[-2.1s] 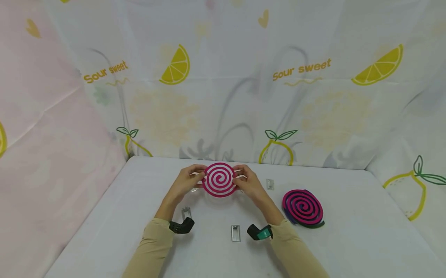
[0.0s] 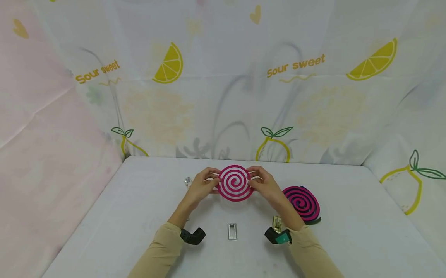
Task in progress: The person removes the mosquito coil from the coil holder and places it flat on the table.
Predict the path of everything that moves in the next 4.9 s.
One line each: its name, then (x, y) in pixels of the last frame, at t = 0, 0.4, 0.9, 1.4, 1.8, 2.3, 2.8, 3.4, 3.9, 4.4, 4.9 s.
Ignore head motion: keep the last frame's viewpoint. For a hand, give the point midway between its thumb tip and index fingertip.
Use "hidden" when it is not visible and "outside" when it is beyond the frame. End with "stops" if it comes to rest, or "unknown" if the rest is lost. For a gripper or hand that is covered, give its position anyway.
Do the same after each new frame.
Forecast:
pink spiral mosquito coil: (235, 183) (239, 185) (243, 185) (249, 185) (255, 186) (261, 186) (266, 188) (271, 188) (276, 189) (283, 191) (287, 192)
left hand: (217, 177) (220, 178) (225, 179) (231, 178) (238, 178) (243, 179) (248, 180) (253, 181) (258, 183) (264, 185) (268, 186)
right hand: (244, 177) (247, 178) (252, 178) (258, 179) (264, 180) (270, 180) (275, 181) (280, 182) (286, 182) (293, 183) (296, 185)

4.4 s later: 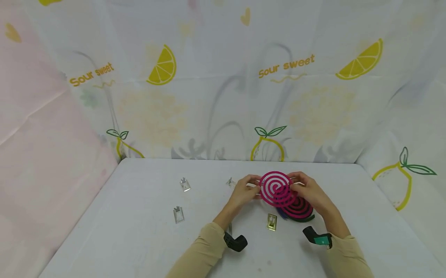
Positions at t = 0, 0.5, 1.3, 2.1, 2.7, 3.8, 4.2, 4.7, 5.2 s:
pink spiral mosquito coil: (277, 189) (281, 190) (287, 193) (292, 196) (294, 198) stops
left hand: (258, 184) (262, 185) (268, 189) (272, 192) (274, 193) (274, 194) (274, 194) (274, 193) (260, 184)
right hand: (286, 182) (290, 184) (296, 187) (301, 190) (301, 193) (301, 194) (301, 194) (301, 193) (302, 183)

